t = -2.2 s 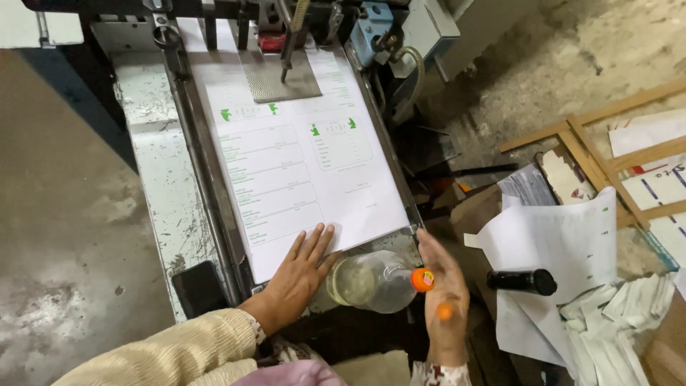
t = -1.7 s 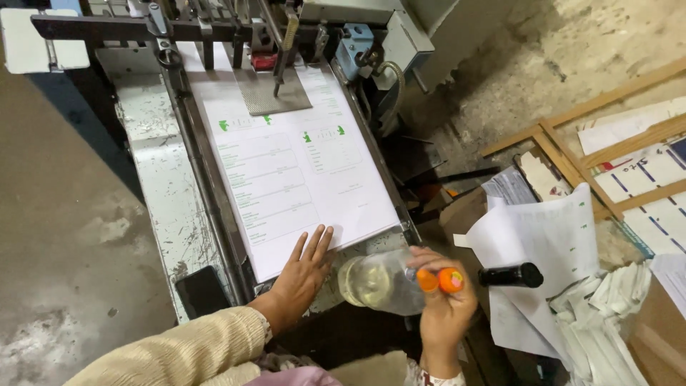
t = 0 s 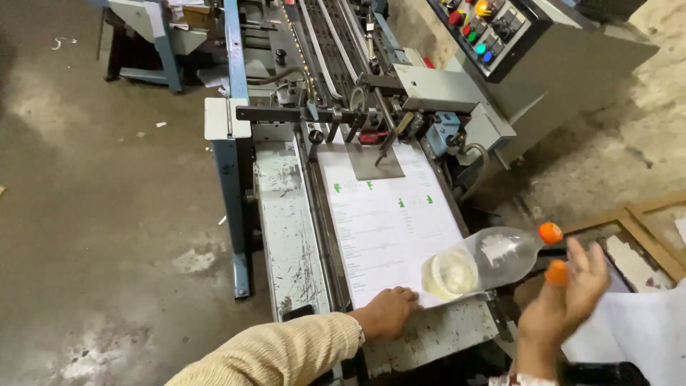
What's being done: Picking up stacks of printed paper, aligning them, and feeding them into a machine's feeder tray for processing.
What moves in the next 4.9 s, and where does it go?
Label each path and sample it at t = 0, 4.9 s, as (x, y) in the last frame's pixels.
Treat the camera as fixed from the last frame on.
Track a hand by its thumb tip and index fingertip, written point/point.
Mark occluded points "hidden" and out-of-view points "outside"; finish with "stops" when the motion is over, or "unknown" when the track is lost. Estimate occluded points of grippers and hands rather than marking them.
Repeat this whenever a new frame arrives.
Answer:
left hand: (398, 321)/(423, 306) outside

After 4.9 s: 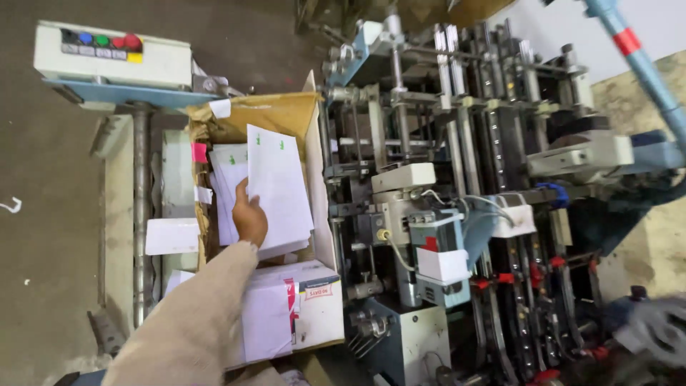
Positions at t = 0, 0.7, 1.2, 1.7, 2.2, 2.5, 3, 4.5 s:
folded white sheet with green print: (279, 188) outside outside outside outside outside outside outside
left hand: (254, 199)/(248, 182) outside/(252, 373) outside outside outside outside outside outside

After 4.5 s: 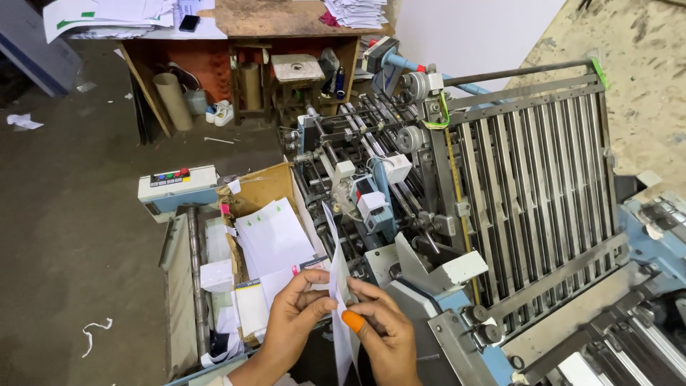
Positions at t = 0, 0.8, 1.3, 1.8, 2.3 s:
folded white sheet with green print: (342, 297) (334, 301) (341, 310) (347, 292) (326, 311)
left hand: (335, 299)/(333, 278) (316, 286)/(336, 278) (318, 288)/(336, 278) (343, 312)/(360, 290) (284, 278)/(287, 262)
right hand: (347, 315)/(342, 315) (347, 318)/(342, 317) (364, 310)/(365, 315) (370, 306)/(368, 284) (371, 307)/(364, 290)

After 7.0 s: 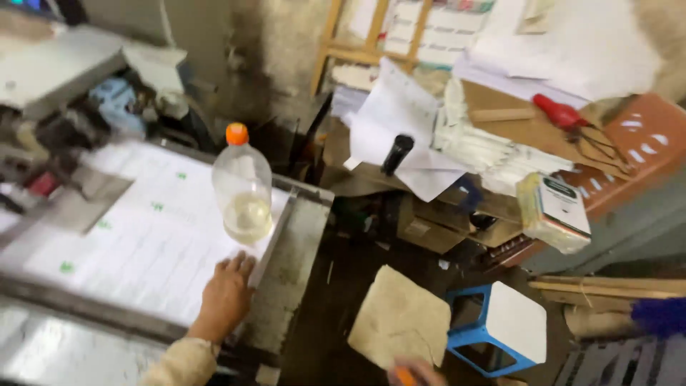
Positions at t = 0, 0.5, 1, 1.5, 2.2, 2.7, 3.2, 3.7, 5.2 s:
clear plastic bottle with orange cap: (242, 191) (242, 191) (224, 177) (303, 88) (347, 119) (356, 121) stops
left hand: (253, 293)/(252, 259) (246, 292)/(254, 266) (246, 286)/(252, 255) (242, 289)/(244, 252) (262, 278)/(246, 255) (257, 291)/(256, 240) (286, 260)/(267, 249) (283, 260)/(270, 237) (267, 268)/(260, 243)
right hand: (394, 371)/(393, 361) (258, 178)/(266, 129) (202, 124)/(201, 121) (300, 27)/(317, 39) (348, 88)/(355, 88) (354, 84)/(366, 77) (288, 208)/(267, 169) (273, 211)/(252, 169) (275, 201)/(250, 164)

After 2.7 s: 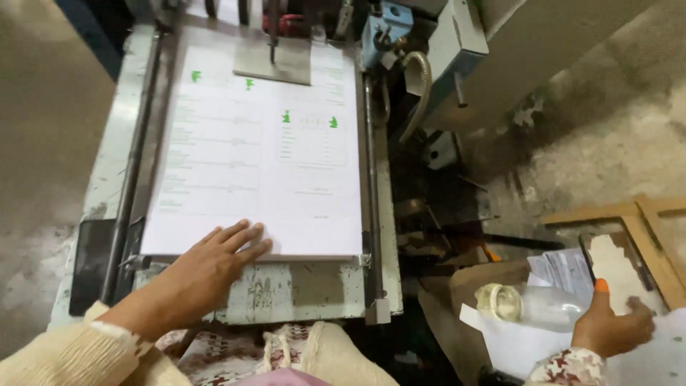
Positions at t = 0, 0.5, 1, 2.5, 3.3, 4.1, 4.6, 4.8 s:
left hand: (204, 271)/(275, 241) (264, 291)/(271, 259) (270, 284)/(286, 257) (259, 267)/(279, 247) (262, 267)/(280, 244) (272, 270)/(290, 246) (266, 271)/(290, 247) (266, 270)/(290, 246)
right hand: (601, 282)/(632, 300) (336, 265)/(383, 213) (325, 246)/(375, 195) (339, 242)/(380, 189) (330, 245)/(376, 191) stops

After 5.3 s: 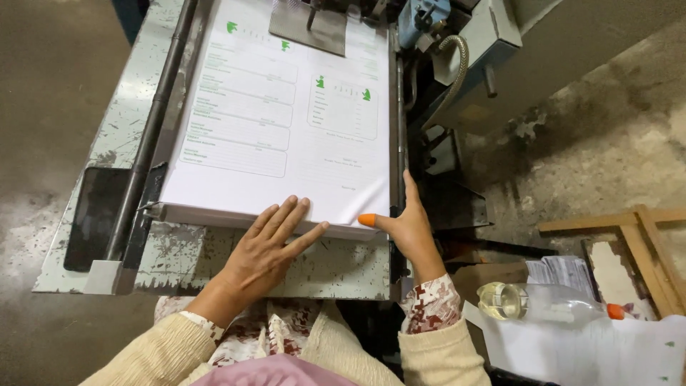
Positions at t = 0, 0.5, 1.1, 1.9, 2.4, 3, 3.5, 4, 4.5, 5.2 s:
left hand: (288, 249)/(324, 223) (303, 248)/(322, 222) stops
right hand: (356, 217)/(408, 171) (354, 215)/(406, 170) (356, 217)/(410, 171) (350, 209)/(403, 165) (342, 214)/(403, 167) stops

